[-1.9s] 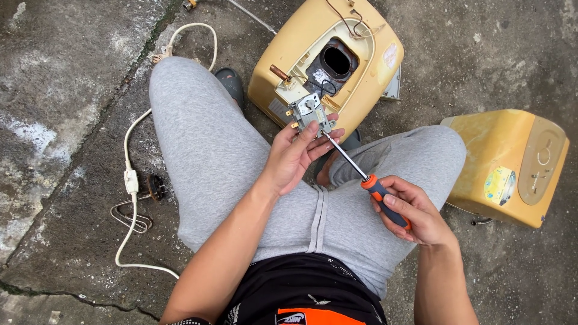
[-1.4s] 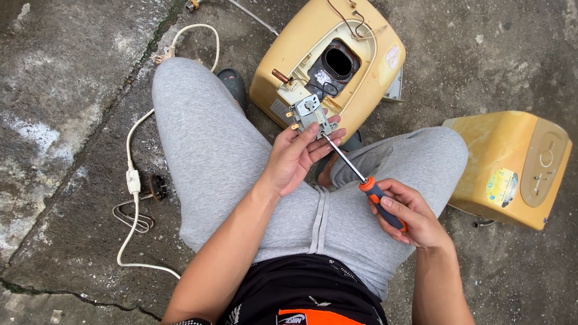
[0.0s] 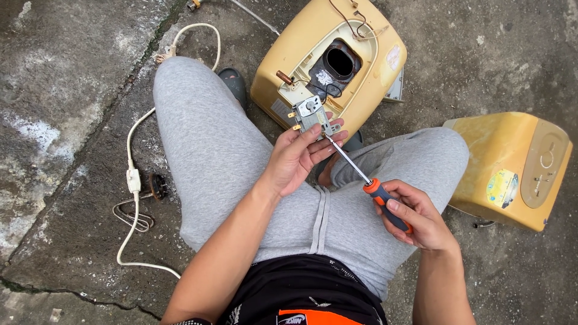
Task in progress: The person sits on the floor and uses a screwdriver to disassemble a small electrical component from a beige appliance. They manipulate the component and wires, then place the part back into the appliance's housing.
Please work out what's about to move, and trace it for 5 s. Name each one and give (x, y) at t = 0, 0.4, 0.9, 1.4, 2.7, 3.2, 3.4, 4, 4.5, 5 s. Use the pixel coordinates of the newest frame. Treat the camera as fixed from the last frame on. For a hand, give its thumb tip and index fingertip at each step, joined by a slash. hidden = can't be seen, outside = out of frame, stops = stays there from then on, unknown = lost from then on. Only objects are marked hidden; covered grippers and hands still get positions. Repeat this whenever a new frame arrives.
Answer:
orange and dark blue screwdriver: (375, 189) (373, 187) (374, 189) (376, 191) (411, 185) (412, 172) (423, 167) (409, 170) (404, 170) (398, 171)
left hand: (317, 125)/(329, 113) (317, 124)/(331, 114) (318, 128)/(331, 114) (319, 130)/(330, 115) (317, 135)/(324, 120) (319, 136)/(329, 117) (320, 137)/(330, 122) (319, 136)/(328, 122) (319, 137)/(327, 122) (322, 140)/(328, 125)
right hand: (392, 201)/(378, 197) (392, 199)/(376, 196) (394, 202)/(379, 199) (395, 204)/(381, 201) (430, 216)/(429, 190) (439, 205)/(452, 176) (447, 204)/(480, 177) (437, 201)/(471, 176) (433, 199)/(460, 175) (430, 198)/(446, 171)

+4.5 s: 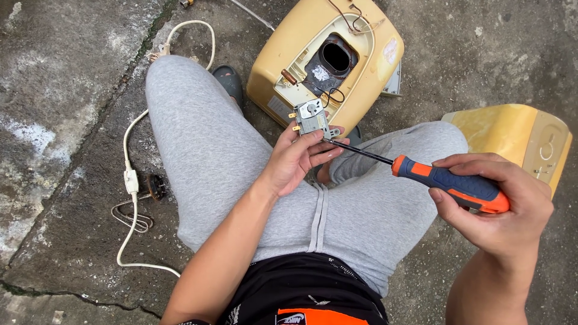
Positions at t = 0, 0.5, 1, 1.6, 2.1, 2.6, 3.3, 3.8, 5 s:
orange and dark blue screwdriver: (404, 167) (398, 168) (373, 173) (371, 155) (369, 137) (379, 130) (374, 139) (368, 137) (378, 149)
gray metal thermostat with copper probe: (312, 119) (313, 122) (316, 125) (318, 130) (314, 132) (314, 141) stops
left hand: (317, 135)/(326, 119) (321, 137)/(327, 123) (323, 138)/(326, 124) (317, 131)/(329, 126) (311, 128)/(326, 130) (313, 133)/(325, 139) stops
right hand: (434, 196)/(461, 171) (431, 194)/(447, 168) (416, 228)/(407, 190) (376, 180)/(394, 147) (378, 165)/(388, 105) (368, 156)/(388, 114) (366, 161)/(373, 126) (361, 162)/(363, 127) (360, 166)/(369, 134)

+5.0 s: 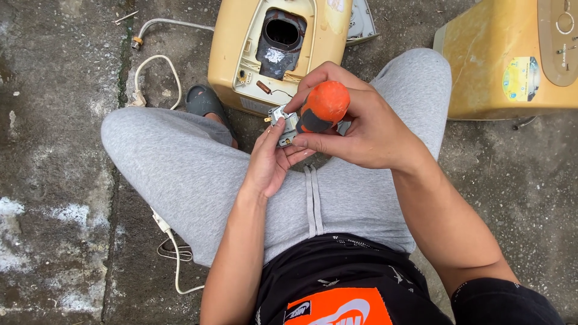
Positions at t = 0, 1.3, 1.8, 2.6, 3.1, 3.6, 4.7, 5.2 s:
orange and dark blue screwdriver: (311, 121) (316, 122) (318, 123) (313, 129) (326, 134) (322, 131) (319, 126) (316, 128)
right hand: (301, 145)/(292, 111) (306, 149)/(298, 93) (310, 148)/(320, 92) (320, 149)/(321, 102) (327, 154)/(318, 125) (324, 150)/(317, 116) (311, 147)/(311, 91) (317, 147)/(311, 81)

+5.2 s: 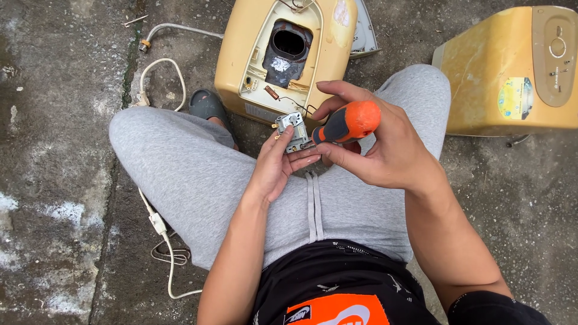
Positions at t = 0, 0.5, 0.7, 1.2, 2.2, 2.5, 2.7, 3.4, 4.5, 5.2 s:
orange and dark blue screwdriver: (325, 135) (328, 133) (331, 131) (337, 141) (334, 143) (338, 129) (334, 125) (315, 134) (327, 137) (345, 133)
left hand: (288, 130)/(302, 128) (289, 131)/(302, 129) (289, 130)/(303, 128) (287, 128)/(299, 125) (286, 126)/(302, 125) (287, 127)/(301, 123) (286, 127)/(300, 121) (284, 125)/(297, 125) (289, 126)/(302, 121) (269, 124)/(296, 115)
right hand: (325, 154)/(323, 90) (315, 146)/(329, 107) (314, 142)/(333, 114) (329, 149)/(350, 120) (331, 152)/(353, 121) (328, 137)/(344, 115) (329, 121)/(340, 111) (323, 153)/(323, 112) (321, 153)/(332, 102) (379, 151)/(409, 101)

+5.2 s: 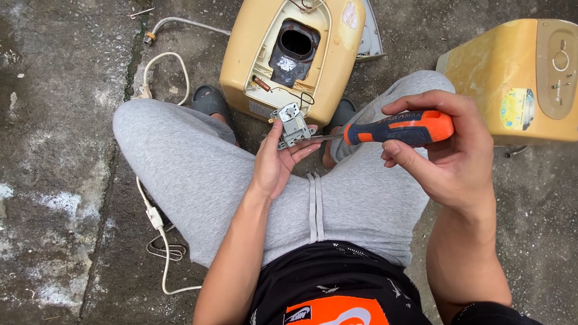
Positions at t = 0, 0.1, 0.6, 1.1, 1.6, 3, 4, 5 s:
orange and dark blue screwdriver: (354, 135) (356, 135) (369, 146) (362, 167) (357, 166) (362, 158) stops
gray metal thermostat with copper probe: (292, 125) (292, 124) (284, 120) (283, 120) stops
left hand: (276, 123)/(302, 116) (276, 122)/(302, 116) (278, 126)/(292, 110) (284, 130)/(286, 111) (284, 127)/(281, 111) (286, 129)/(283, 112) (282, 126)/(281, 113) (280, 126)/(280, 112)
right hand: (387, 154)/(420, 105) (396, 162)/(420, 109) (420, 168)/(436, 133) (394, 202)/(398, 166) (389, 189)/(386, 164) (397, 181)/(398, 155) (396, 176)/(392, 158) (390, 178)/(385, 165)

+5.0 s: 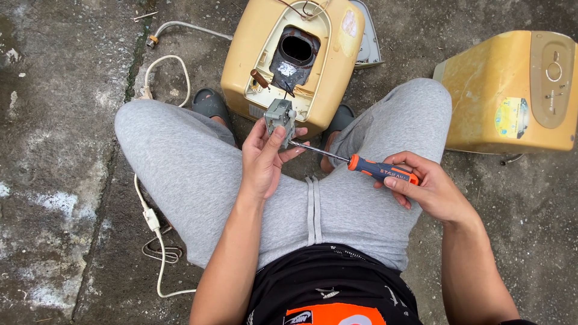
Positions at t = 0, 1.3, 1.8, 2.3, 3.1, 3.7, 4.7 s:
gray metal thermostat with copper probe: (280, 121) (274, 121) (274, 122) (278, 122) (288, 123) (289, 124) (293, 125)
left hand: (281, 129)/(280, 115) (274, 126)/(277, 113) (274, 126)/(277, 113) (280, 130)/(280, 116) (291, 135)/(288, 116) (292, 137)/(290, 118) (294, 138)/(292, 119)
right hand: (387, 182)/(382, 169) (388, 175)/(377, 169) (384, 188)/(383, 166) (394, 170)/(383, 172) (397, 182)/(400, 154) (397, 181)/(400, 152) (395, 169)/(386, 173)

